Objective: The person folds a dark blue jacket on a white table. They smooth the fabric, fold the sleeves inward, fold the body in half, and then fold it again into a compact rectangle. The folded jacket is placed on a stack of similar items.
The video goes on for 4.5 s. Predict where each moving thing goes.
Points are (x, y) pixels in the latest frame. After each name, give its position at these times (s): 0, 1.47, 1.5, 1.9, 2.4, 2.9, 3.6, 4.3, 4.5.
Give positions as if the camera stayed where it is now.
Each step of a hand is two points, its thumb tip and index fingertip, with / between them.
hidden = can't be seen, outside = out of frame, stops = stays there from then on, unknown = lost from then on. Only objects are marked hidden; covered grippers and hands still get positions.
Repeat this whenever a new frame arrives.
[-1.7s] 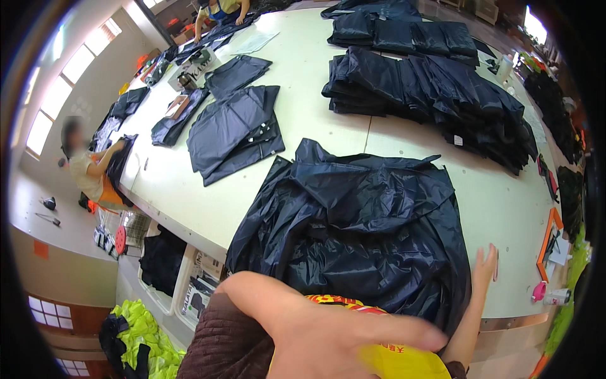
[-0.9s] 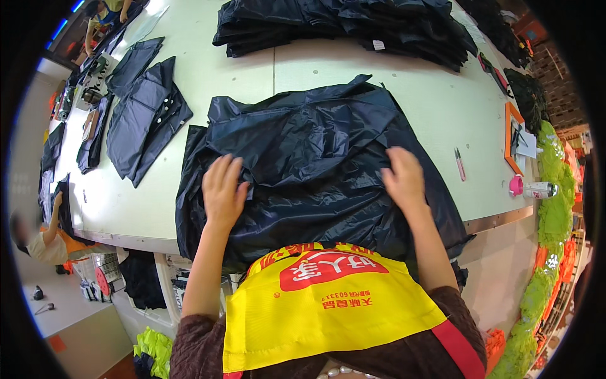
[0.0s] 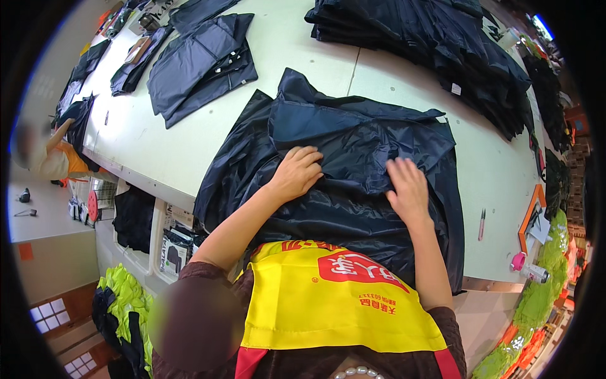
dark blue jacket: (336, 185) (355, 182) (349, 180) (341, 173) (340, 180) stops
left hand: (320, 175)/(318, 169) (389, 206)/(387, 191) (386, 208)/(390, 186) (366, 208)/(370, 184) (297, 137)/(289, 127) (336, 168)/(350, 155) (339, 166)/(337, 169) (343, 181)/(343, 172) (341, 169)/(339, 165)
right hand: (395, 188)/(397, 167) (424, 162)/(430, 157) (425, 162)/(431, 157) (367, 169)/(374, 143) (381, 185)/(380, 176) (362, 182)/(366, 162) (376, 175)/(381, 178) (349, 186)/(349, 161) (361, 180)/(358, 170)

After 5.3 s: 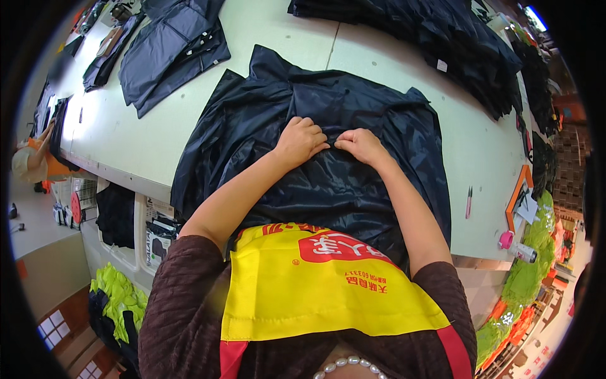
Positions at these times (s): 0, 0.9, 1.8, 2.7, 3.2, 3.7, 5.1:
dark blue jacket: (322, 161) (302, 161) (323, 150) (328, 147) (326, 145) (329, 149) (340, 156)
left hand: (326, 146)/(324, 138) (337, 132)/(333, 122) (325, 90)/(325, 88) (322, 63)/(321, 59) (297, 64)/(301, 60) (322, 82)/(312, 79) (381, 108)/(378, 96)
right hand: (338, 144)/(339, 142) (344, 126)/(345, 124) (341, 106)/(342, 99) (330, 95)/(334, 85) (333, 79)/(341, 81) (368, 81)/(377, 82) (387, 86)/(392, 89)

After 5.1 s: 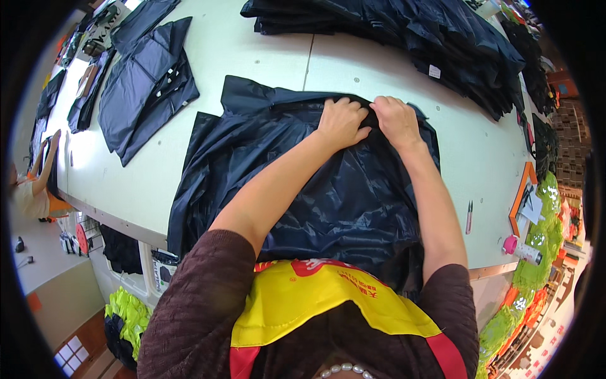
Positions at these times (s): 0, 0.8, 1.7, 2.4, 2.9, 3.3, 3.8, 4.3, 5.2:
dark blue jacket: (327, 189) (335, 183) (297, 165) (305, 186) (307, 197) (317, 195) (290, 224) (325, 187) (307, 192)
pink thread snips: (469, 217) (469, 217) (469, 217) (469, 217) (463, 232) hidden hidden hidden (245, 257)
left hand: (368, 130)/(363, 116) (375, 120)/(375, 110) (367, 100)/(362, 100) (198, 184)/(187, 182) (213, 227)/(186, 199) (221, 230)/(198, 204) (97, 297)/(63, 244) (208, 208)/(202, 196) (233, 245)/(238, 243)
right hand: (372, 105)/(378, 107) (387, 119)/(388, 112) (399, 114)/(400, 113) (466, 194)/(480, 190) (457, 220)/(459, 218) (430, 230)/(434, 225) (568, 231)/(564, 214) (404, 240)/(399, 232) (250, 224)/(261, 224)

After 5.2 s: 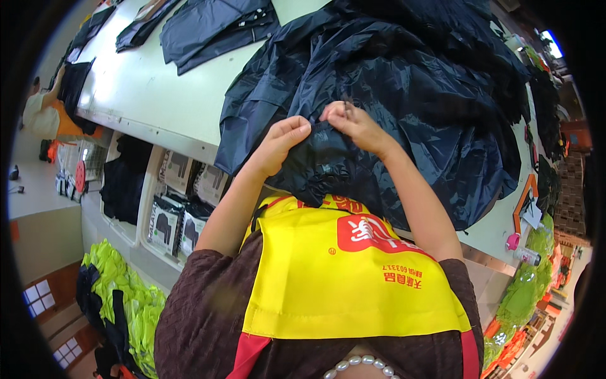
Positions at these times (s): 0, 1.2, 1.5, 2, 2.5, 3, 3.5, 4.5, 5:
dark blue jacket: (379, 109) (378, 113) (366, 116) (356, 108) (382, 122) (389, 133) (388, 124) (381, 123) (373, 120)
pink thread snips: (347, 111) (365, 152) (344, 158) (355, 128) (366, 151) (506, 229) hidden hidden (453, 181)
left hand: (309, 130)/(311, 134) (306, 193)/(307, 169) (303, 167)/(302, 156) (357, 163)/(347, 144) (320, 187)/(320, 177) (239, 99)/(234, 85) (365, 201)/(378, 187) (392, 174)/(392, 159) (399, 166)/(393, 179)
right hand: (330, 117)/(333, 126) (344, 154)/(345, 158) (334, 161)/(332, 161) (362, 126)/(361, 124) (363, 150)/(366, 150) (474, 208)/(479, 213) (454, 219)/(445, 218) (424, 188)/(424, 179) (420, 164)/(405, 155)

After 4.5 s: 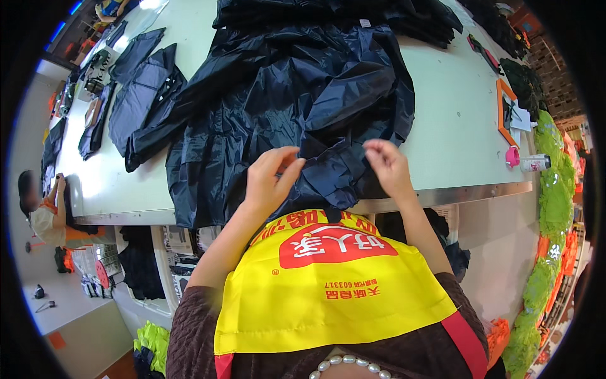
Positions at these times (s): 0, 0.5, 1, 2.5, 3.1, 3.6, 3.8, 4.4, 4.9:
dark blue jacket: (289, 123) (272, 128) (263, 135) (267, 148) (273, 146) (279, 146) (299, 135) (326, 117) (317, 114)
pink thread snips: hidden (340, 141) (348, 161) (354, 197) (348, 199) (398, 162) (395, 162) (389, 161) (386, 161)
left hand: (306, 166)/(299, 153) (306, 156)/(312, 170) (294, 159)/(304, 169) (325, 180)/(332, 186) (331, 181)/(339, 186) (335, 185)/(342, 187) (335, 240)/(344, 219) (308, 160)/(307, 156) (301, 173)/(304, 168)
right hand: (363, 159)/(361, 149) (329, 141)/(317, 140) (327, 166)/(328, 145) (360, 207)/(369, 187) (355, 206)/(369, 192) (388, 168)/(383, 169) (347, 167)/(344, 168) (336, 177)/(343, 172) (369, 169)/(376, 169)

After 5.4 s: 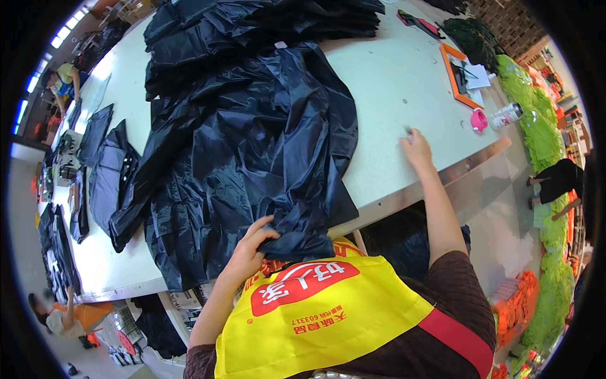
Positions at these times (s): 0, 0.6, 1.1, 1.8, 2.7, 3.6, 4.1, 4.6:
dark blue jacket: (246, 166) (215, 195) (197, 243) (194, 338) (219, 187) (215, 182) (213, 179) (197, 200)
left hand: (261, 251)/(276, 238) (190, 308)/(186, 291) (249, 293)/(244, 273) outside outside/(413, 377) (290, 220)/(280, 193) (292, 182)/(298, 176) (247, 204)/(239, 198)
right hand: (399, 140)/(410, 131) (256, 162)/(261, 138) (290, 292)/(273, 280) (252, 297)/(256, 284) (319, 164)/(323, 145) (393, 161)/(396, 159) (280, 114)/(277, 121) (246, 188)/(258, 195)

